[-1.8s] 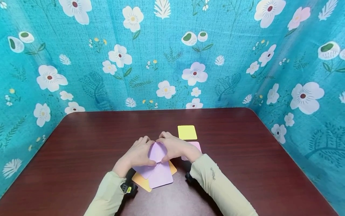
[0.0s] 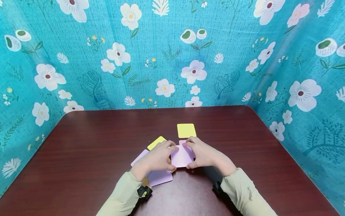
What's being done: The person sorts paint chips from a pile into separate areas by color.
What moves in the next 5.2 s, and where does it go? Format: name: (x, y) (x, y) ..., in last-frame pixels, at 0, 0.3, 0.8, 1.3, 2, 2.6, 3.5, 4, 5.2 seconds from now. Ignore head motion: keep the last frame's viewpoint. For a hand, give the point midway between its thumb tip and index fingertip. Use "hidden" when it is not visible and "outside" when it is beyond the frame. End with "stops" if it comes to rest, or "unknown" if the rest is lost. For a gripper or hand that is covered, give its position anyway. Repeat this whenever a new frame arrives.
purple paint chip: (182, 156) (185, 159) (190, 165) (192, 170) (195, 171) (195, 171) (195, 172) (194, 171) (190, 176)
left hand: (180, 160) (183, 162) (186, 168) (189, 174) (191, 176) (191, 176) (191, 177) (191, 176) (162, 164)
right hand: (188, 156) (191, 159) (196, 167) (199, 172) (202, 174) (202, 175) (202, 175) (202, 174) (182, 173)

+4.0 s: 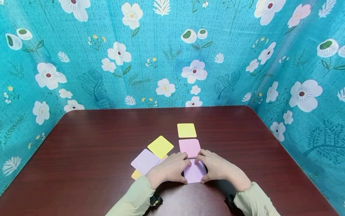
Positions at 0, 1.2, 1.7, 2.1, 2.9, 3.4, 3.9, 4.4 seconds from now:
purple paint chip: (146, 163) (146, 163) (146, 163) (147, 162) (151, 163) (153, 163) (160, 161) (166, 161)
left hand: (191, 176) (162, 163) (147, 164) (145, 167) (147, 168) (150, 168) (156, 166) (162, 165)
right hand: (202, 174) (182, 173) (171, 165) (162, 162) (157, 161) (159, 162) (166, 163) (170, 163)

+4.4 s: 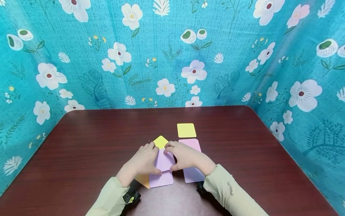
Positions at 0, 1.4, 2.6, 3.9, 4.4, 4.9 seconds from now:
purple paint chip: (165, 160) (190, 165) (197, 168) (194, 170) (194, 160) (194, 160)
left hand: (161, 164) (185, 169) (196, 173) (188, 169) (173, 164) (162, 170)
right hand: (170, 162) (194, 168) (202, 172) (200, 170) (190, 168) (175, 171)

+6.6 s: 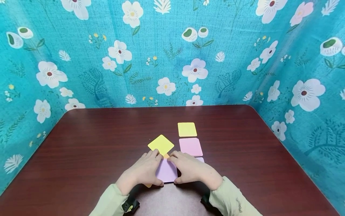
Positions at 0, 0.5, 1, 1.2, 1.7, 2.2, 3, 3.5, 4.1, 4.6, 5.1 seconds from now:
purple paint chip: (167, 171) (175, 168) (183, 168) (187, 167) (194, 167) stops
left hand: (165, 173) (173, 171) (181, 170) (183, 172) (189, 172) (191, 173) (190, 174) (188, 168) (173, 158) (166, 150) (162, 150)
right hand: (174, 171) (184, 170) (193, 169) (197, 169) (203, 170) (205, 171) (205, 172) (202, 166) (187, 153) (178, 148) (171, 145)

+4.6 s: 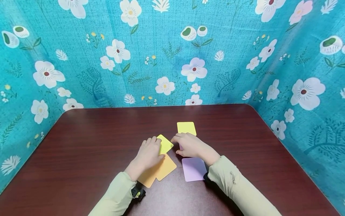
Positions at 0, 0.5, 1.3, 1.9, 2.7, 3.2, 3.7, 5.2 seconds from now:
yellow paint chip: (163, 145) (162, 145) (162, 147) (163, 145) (170, 139) (175, 134) (180, 131) (186, 128)
left hand: (165, 149) (162, 150) (161, 150) (162, 148) (168, 142) (173, 136) (178, 134) (183, 132)
right hand: (177, 148) (170, 145) (167, 145) (168, 145) (177, 139) (182, 135) (187, 132) (193, 131)

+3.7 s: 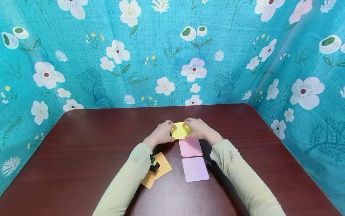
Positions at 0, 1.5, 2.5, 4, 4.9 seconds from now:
left hand: (179, 134) (183, 132) (179, 133) (160, 141) (158, 157)
right hand: (187, 132) (193, 131) (192, 131) (175, 147) (169, 160)

